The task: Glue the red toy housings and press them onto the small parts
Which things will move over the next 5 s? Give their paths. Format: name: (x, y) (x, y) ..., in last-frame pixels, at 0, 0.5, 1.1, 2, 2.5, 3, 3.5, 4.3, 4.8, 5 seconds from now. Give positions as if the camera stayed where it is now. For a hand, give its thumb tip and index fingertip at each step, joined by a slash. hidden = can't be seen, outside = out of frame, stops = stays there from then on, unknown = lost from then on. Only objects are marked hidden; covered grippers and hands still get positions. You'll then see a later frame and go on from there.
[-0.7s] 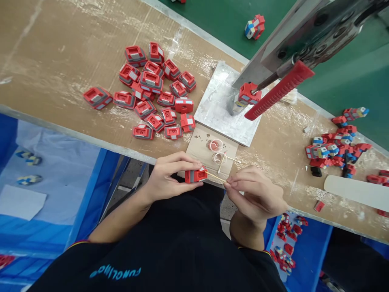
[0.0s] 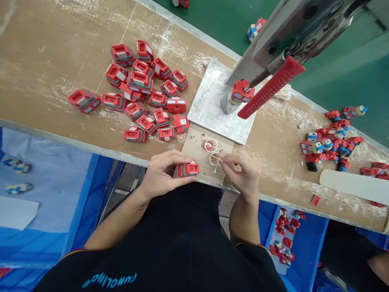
red toy housing: (188, 169) (192, 172) (190, 175) (191, 176) (192, 176) (190, 175) (188, 172) (170, 162) (159, 161) (165, 160)
thin wooden glue stick: (218, 158) (208, 175) (210, 174) (210, 180) (208, 186) (209, 182) (228, 163) (219, 161) stops
left hand: (198, 178)/(194, 164) (202, 181)/(199, 166) (199, 181)/(199, 168) (199, 182)/(201, 170) (198, 179)/(201, 172) (197, 180)/(198, 172) (195, 183)/(193, 167) (175, 163)/(172, 152) (162, 165)/(159, 148) (170, 166)/(164, 149)
right hand: (222, 159)/(222, 166) (215, 175)/(220, 187) (218, 175)/(223, 185) (218, 179)/(225, 190) (217, 186)/(223, 197) (215, 183)/(222, 195) (235, 166)/(239, 174) (298, 156)/(294, 155) (347, 134)/(341, 127) (330, 131)/(327, 130)

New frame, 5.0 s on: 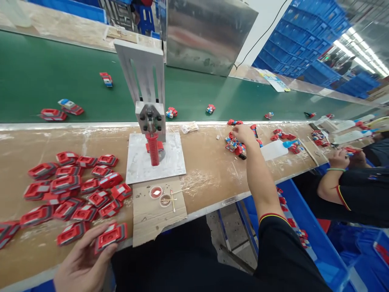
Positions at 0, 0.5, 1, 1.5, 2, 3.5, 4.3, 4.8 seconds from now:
red toy housing: (111, 237) (144, 226) (151, 233) (148, 241) (143, 239) (90, 176) (120, 157) (149, 146)
small white and blue toy part: hidden (222, 148) (169, 224) (162, 233) (162, 239) (102, 182) (123, 165) (154, 153)
assembled red toy: (149, 147) (149, 147) (149, 147) (149, 147) (149, 147) (149, 147) (203, 118) (212, 107)
red press lever handle: (153, 149) (153, 149) (153, 149) (153, 149) (153, 149) (166, 143) (166, 62) (166, 62)
left hand: (119, 239)/(106, 227) (150, 230)/(143, 215) (166, 240)/(158, 218) (165, 242)/(161, 221) (154, 243)/(149, 226) (110, 185)/(105, 166) (127, 168)/(127, 153) (152, 152)/(144, 147)
right hand: (233, 133)/(232, 132) (216, 151)/(219, 141) (170, 234)/(165, 218) (166, 237)/(147, 235) (149, 269)/(149, 227) (143, 190)/(122, 143) (197, 123)/(202, 124) (196, 77)/(197, 71)

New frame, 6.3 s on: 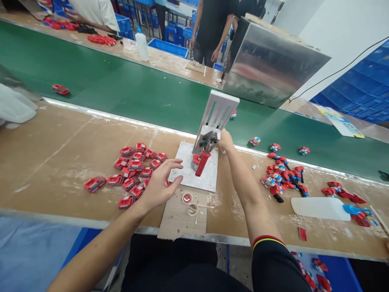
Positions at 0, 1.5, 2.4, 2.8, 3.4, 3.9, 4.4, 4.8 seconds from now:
red toy housing: (95, 184) (95, 184) (102, 167) (93, 178) stops
translucent white liner sheet: (33, 247) (33, 247) (33, 247) (33, 247) (24, 274) (37, 265) (45, 262) (51, 257)
pair of small blue, white and yellow parts: hidden outside outside outside outside outside outside (5, 265)
left hand: (180, 173)/(183, 169) outside (110, 158)/(108, 160) (39, 212)/(49, 202) outside/(4, 275) (13, 261)/(21, 252) (1, 274)/(16, 267) (20, 268)/(26, 252)

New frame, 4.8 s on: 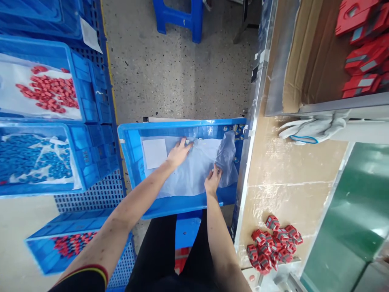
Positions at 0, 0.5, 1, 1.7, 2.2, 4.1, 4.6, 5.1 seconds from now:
pair of small blue, white and yellow parts: (187, 144) (185, 142) (202, 142) (191, 141) (177, 156) (223, 130) hidden hidden
handful of small blue and white parts: (234, 131) (234, 131) (234, 131) (230, 126) (219, 129) hidden (231, 155) (232, 158)
left hand: (186, 153)/(193, 147) (185, 141)/(188, 139) (202, 143)/(204, 141) (197, 141)/(198, 140) (185, 155)/(183, 154) (221, 139)/(225, 135) (226, 147)/(227, 139) (223, 162)/(228, 147)
right hand: (212, 173)/(215, 166) (170, 189)/(172, 182) (227, 154)/(233, 153) (230, 125)/(241, 124) (213, 133)/(217, 130) unknown

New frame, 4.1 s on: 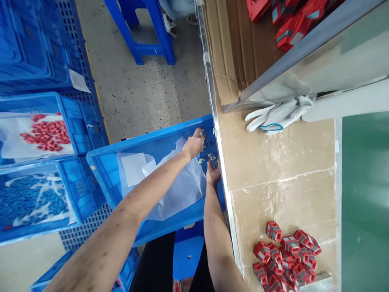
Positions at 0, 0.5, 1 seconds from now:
left hand: (202, 145)/(207, 140) (210, 152)/(211, 144) (210, 168)/(214, 152)

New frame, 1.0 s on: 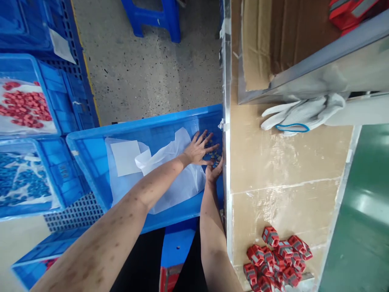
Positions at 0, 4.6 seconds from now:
blue crate with white liner: (152, 169) (167, 169)
left hand: (210, 163)/(215, 146) (200, 216)/(205, 210)
right hand: (208, 155)/(214, 152) (191, 274)/(185, 256)

